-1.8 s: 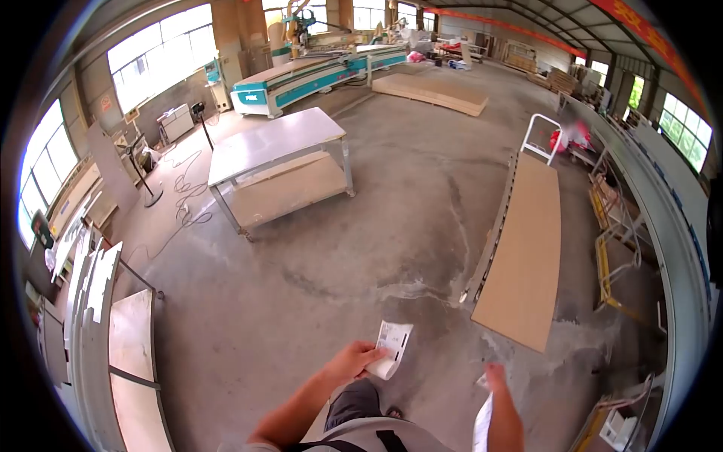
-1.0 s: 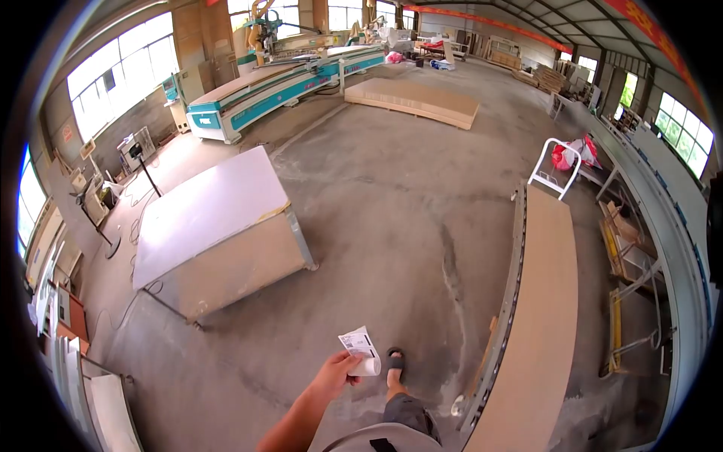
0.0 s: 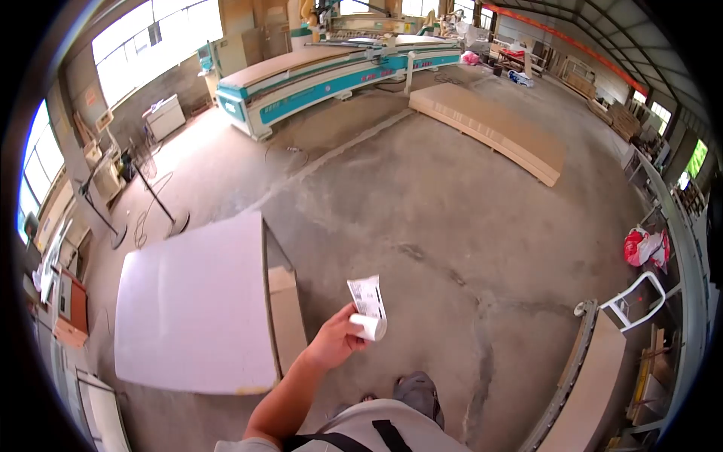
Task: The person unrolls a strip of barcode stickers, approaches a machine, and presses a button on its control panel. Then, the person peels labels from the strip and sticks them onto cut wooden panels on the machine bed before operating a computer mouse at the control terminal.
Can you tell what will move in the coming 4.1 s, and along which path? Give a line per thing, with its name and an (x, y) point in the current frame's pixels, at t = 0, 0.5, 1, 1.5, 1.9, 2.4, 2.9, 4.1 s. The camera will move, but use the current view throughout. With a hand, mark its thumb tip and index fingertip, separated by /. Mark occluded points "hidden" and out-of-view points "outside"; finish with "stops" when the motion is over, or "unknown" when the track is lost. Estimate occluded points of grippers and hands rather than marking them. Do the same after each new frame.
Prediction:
rolled strip of barcode labels: (368, 310) (425, 160) (397, 87) (378, 65) (380, 53) (379, 42) (386, 39) (390, 36)
long white strip of barcode labels: (480, 395) (467, 286) (438, 178) (425, 114) (418, 85) (415, 83) (413, 82) (418, 63)
left hand: (359, 328)/(370, 306) (414, 176)/(428, 176) (393, 99)/(400, 100) (378, 66)/(379, 67) (379, 56)/(380, 57) (378, 44)/(380, 45) (385, 41)/(386, 41) (390, 35)/(390, 36)
right hand: (448, 435)/(448, 437) (462, 260)/(463, 263) (437, 161)/(438, 166) (425, 148)/(427, 152) (412, 77)/(412, 79) (408, 92)/(409, 94) (411, 79)/(412, 82) (418, 61)/(419, 61)

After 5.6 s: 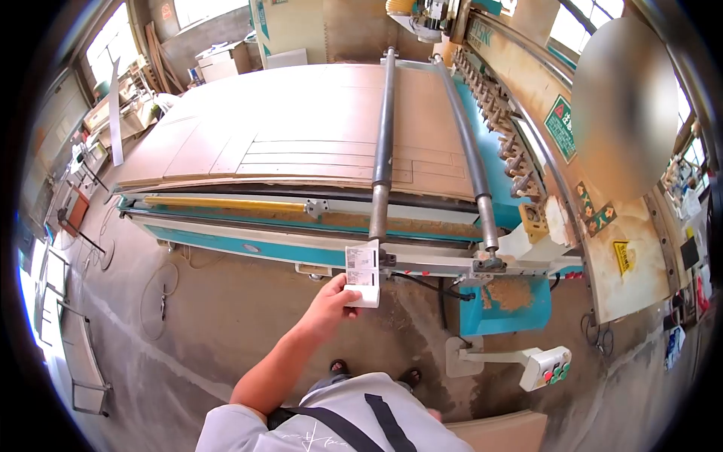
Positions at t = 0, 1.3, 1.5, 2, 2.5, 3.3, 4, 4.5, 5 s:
rolled strip of barcode labels: (363, 275) (282, 228) (287, 216) stops
long white strip of barcode labels: hidden (399, 331) (389, 313) (299, 177) (296, 169) (369, 123) (402, 128) (399, 124) (389, 153)
white barcode label: hidden hidden hidden hidden hidden hidden (393, 116) (395, 113) (407, 136)
left hand: (359, 294)/(363, 283) (281, 223)/(281, 222) (283, 215)/(284, 211) (277, 185)/(286, 188) (259, 144)/(262, 144) (308, 122)/(302, 110) (384, 127)/(387, 129) (391, 121)/(393, 123) (380, 153)/(380, 155)
right hand: (425, 410)/(424, 411) (390, 321)/(390, 324) (383, 301)/(386, 303) (295, 161)/(304, 163) (316, 180)/(315, 179) (410, 125)/(407, 122) (397, 116)/(394, 111) (400, 126)/(398, 116) (412, 139)/(410, 140)

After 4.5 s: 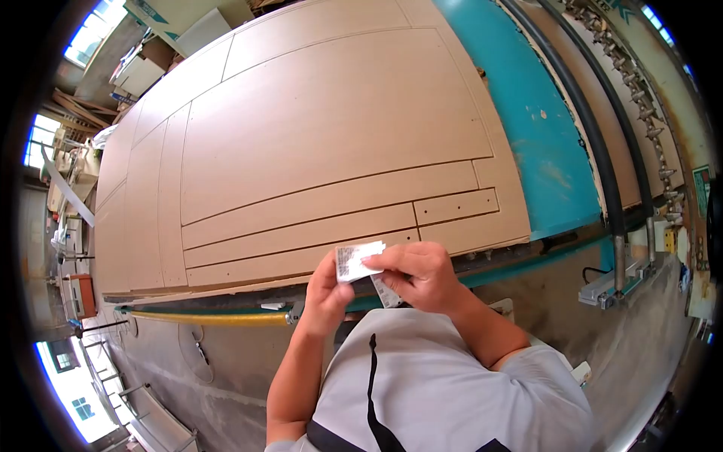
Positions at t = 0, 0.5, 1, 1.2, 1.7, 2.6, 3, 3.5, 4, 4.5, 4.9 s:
long white strip of barcode labels: (378, 277) (372, 291) (342, 297) (339, 295) (336, 282) (362, 285) (358, 277) (294, 285) (304, 286) (305, 282) (317, 276)
white barcode label: (359, 261) (400, 250) (441, 207) (440, 209) (436, 208) (416, 220) stops
white barcode label: hidden hidden (341, 276) (337, 273) (332, 258) (355, 277) (353, 264) (371, 243) (368, 250) (359, 256) (359, 256)
white barcode label: hidden hidden hidden hidden hidden hidden hidden (289, 275) (298, 279) (303, 273) (315, 291)
left hand: (356, 279)/(362, 258) (356, 307)/(356, 300) (341, 283)/(347, 285) (339, 280)/(344, 285) (333, 265)/(338, 262) (357, 295)/(360, 282) (350, 287)/(357, 279) (285, 278)/(293, 266) (293, 279)/(302, 270) (301, 272)/(305, 274) (317, 294)/(319, 282)
right hand: (379, 274)/(368, 262) (410, 241)/(407, 242) (439, 205)/(445, 195) (436, 211)/(449, 194) (417, 240)/(441, 205) (367, 277)/(365, 263) (366, 274)/(367, 265) (381, 246)/(378, 241) (375, 275)/(369, 253) (339, 298)/(332, 266) (333, 291)/(321, 272)

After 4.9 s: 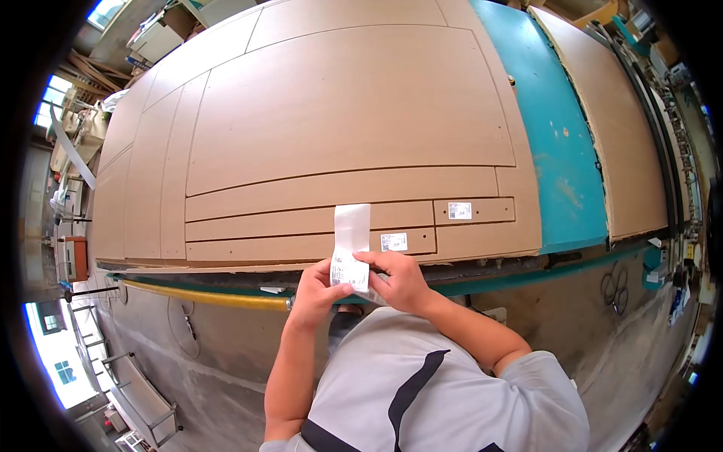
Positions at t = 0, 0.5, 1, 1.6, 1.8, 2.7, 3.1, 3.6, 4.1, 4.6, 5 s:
long white strip of barcode labels: (351, 258) (361, 267) (313, 262) (323, 258) (329, 257) (365, 264) (339, 280) (335, 273) (347, 265) (372, 261) (351, 258)
white barcode label: (349, 273) (359, 259) (400, 210) stops
white barcode label: hidden hidden hidden (319, 255) (326, 254) (363, 258) (421, 176) stops
white barcode label with black square: hidden hidden hidden hidden hidden hidden hidden (334, 263) (349, 253) (370, 239) (348, 250)
left hand: (351, 278)/(353, 264) (357, 278)/(358, 268) (315, 256)/(320, 253) (319, 252)/(323, 253) (326, 252)/(328, 254) (356, 271)/(362, 272) (336, 266)/(343, 270) (322, 256)/(334, 261) (333, 246)/(344, 255) (364, 272)/(363, 266) (344, 269)/(347, 261)
right hand: (368, 276)/(357, 253) (372, 267)/(369, 256) (410, 215)/(407, 209) (389, 255)/(397, 219) (393, 261)/(405, 224) (371, 265)/(369, 255) (428, 186)/(425, 183) (401, 216)/(420, 180) (359, 292)/(344, 267) (381, 240)/(378, 237) (361, 256)/(351, 240)

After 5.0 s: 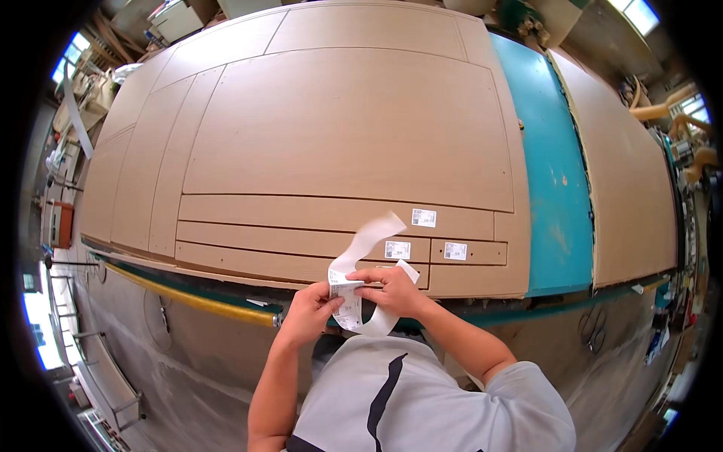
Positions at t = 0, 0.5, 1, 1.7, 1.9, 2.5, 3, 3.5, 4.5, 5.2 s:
long white strip of barcode labels: (348, 292) (346, 279) (308, 280) (204, 335) (179, 356) (184, 386) (188, 348) (190, 327) (184, 303) (177, 256)
white barcode label with black square: (345, 282) (386, 165) stops
white barcode label: hidden (321, 296) (279, 286) (199, 338) (177, 358) (154, 357) (161, 328) (184, 292) (180, 254) (172, 252)
left hand: (340, 301)/(343, 294) (317, 305)/(322, 295) (280, 294)/(291, 279) (197, 346)/(202, 335) (181, 370)/(181, 359) (176, 385)/(180, 382) (172, 336)/(175, 338) (177, 314)/(179, 315) (177, 294)/(179, 294) (168, 249)/(169, 253)
right hand: (358, 292)/(350, 275) (392, 162)/(393, 166) (351, 221)/(361, 199) (208, 347)/(204, 330) (184, 360)/(178, 349) (156, 354)/(156, 354) (175, 336)/(160, 312) (196, 301)/(187, 278) (191, 267)/(188, 238) (176, 274)/(182, 248)

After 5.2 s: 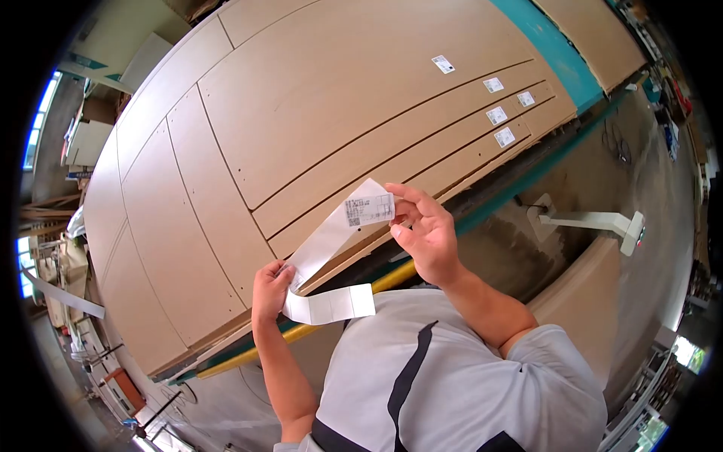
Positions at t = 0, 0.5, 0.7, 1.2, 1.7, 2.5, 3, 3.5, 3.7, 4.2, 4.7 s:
long white strip of barcode labels: (307, 267) (293, 229) (292, 216) (307, 207) (346, 241) (399, 248) (411, 237) (427, 231) (433, 227) (441, 217) (457, 185)
white barcode label: (369, 209) (386, 181) (359, 183) (312, 196) (336, 229) (392, 237) hidden hidden hidden hidden hidden
left hand: (291, 269)/(293, 274) (278, 230)/(291, 218) (279, 226)/(290, 208) (303, 243)/(299, 205) (334, 259)/(338, 226) (379, 238)/(379, 243) (405, 223)/(402, 227) (422, 213)/(417, 219) (428, 209)/(423, 214) (429, 182)/(428, 186) (437, 157)/(433, 155)
right hand: (396, 229)/(387, 189) (403, 187)/(407, 176) (378, 183)/(380, 175) (322, 206)/(328, 199) (344, 227)/(355, 224) (400, 247)/(402, 233) (423, 258)/(427, 247) (442, 260)/(443, 250) (448, 255)/(449, 246) (470, 216)/(467, 209) (525, 123)/(526, 123)

